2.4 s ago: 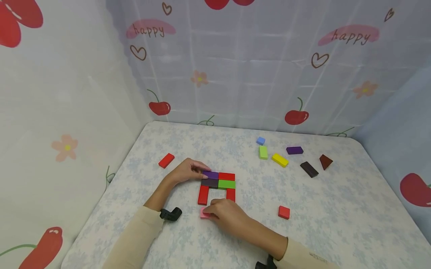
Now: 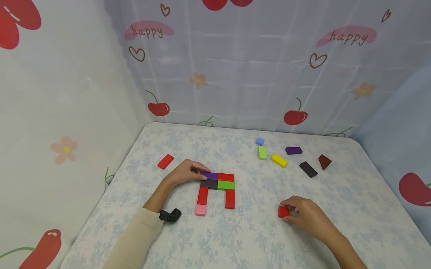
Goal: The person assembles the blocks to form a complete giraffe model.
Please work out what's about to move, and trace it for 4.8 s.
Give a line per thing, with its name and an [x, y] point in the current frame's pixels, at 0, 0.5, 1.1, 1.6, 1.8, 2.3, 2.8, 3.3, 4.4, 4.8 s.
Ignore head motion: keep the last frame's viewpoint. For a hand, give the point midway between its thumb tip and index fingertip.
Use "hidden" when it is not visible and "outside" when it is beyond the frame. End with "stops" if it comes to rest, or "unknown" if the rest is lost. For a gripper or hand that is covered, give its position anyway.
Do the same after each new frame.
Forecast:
red square block: [284, 212] [267, 211] [240, 218] [239, 216] [236, 217] [230, 214] stops
right hand: [283, 213] [269, 215] [243, 222] [244, 220] [240, 220] [233, 218] [232, 216] [233, 215] [282, 160] [281, 162]

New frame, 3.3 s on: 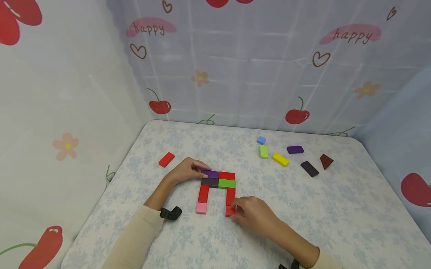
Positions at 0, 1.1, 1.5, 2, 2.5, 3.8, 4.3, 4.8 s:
yellow rectangular block: [281, 159] [281, 159] [279, 160] [279, 161] [279, 162] [264, 168] [249, 176] [244, 176]
right hand: [234, 213] [283, 159] [282, 161] [281, 162] [280, 165] [267, 171] [251, 180] [246, 180]

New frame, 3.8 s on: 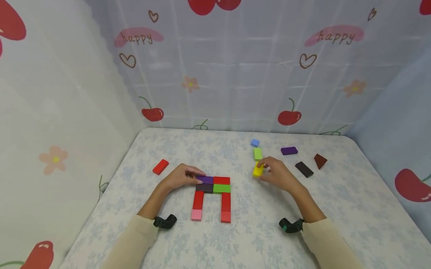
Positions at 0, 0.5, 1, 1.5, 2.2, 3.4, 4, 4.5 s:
yellow rectangular block: [258, 170] [243, 179] [238, 180] stops
light green rectangular block: [258, 154] [258, 154] [258, 154] [258, 154] [258, 154] [258, 154] [254, 160] [247, 165]
right hand: [261, 173] [245, 182] [240, 183] [238, 182] [237, 182] [259, 155] [255, 160] [248, 167]

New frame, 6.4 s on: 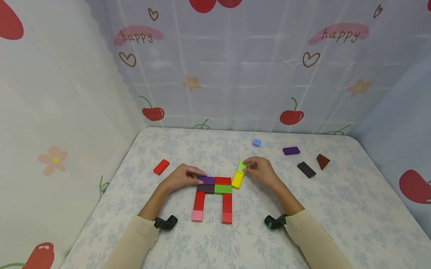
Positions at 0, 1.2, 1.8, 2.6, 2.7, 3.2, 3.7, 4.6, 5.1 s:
dark brown rectangular block: [306, 170] [305, 169] [304, 171] [274, 160] [269, 159] [257, 159] [254, 157] [247, 155] [245, 155]
right hand: [246, 167] [306, 168] [307, 172] [277, 161] [272, 160] [259, 160] [257, 157] [250, 155] [249, 155]

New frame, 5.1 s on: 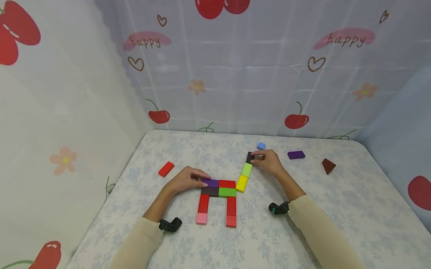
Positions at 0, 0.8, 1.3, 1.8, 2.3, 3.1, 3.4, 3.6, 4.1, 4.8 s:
purple rectangular block: [296, 155] [296, 155] [294, 154] [286, 149] [260, 145] [254, 147] stops
right hand: [254, 158] [291, 147] [296, 155] [287, 149] [262, 146] [257, 147] stops

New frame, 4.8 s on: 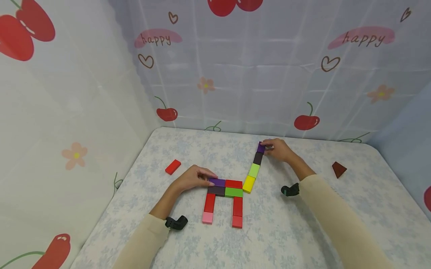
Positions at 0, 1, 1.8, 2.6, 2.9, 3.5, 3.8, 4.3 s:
light blue square block: hidden hidden [270, 141] [266, 140] [264, 140] stops
right hand: [265, 148] [263, 147] [269, 141] [271, 140] [269, 139] [267, 138] stops

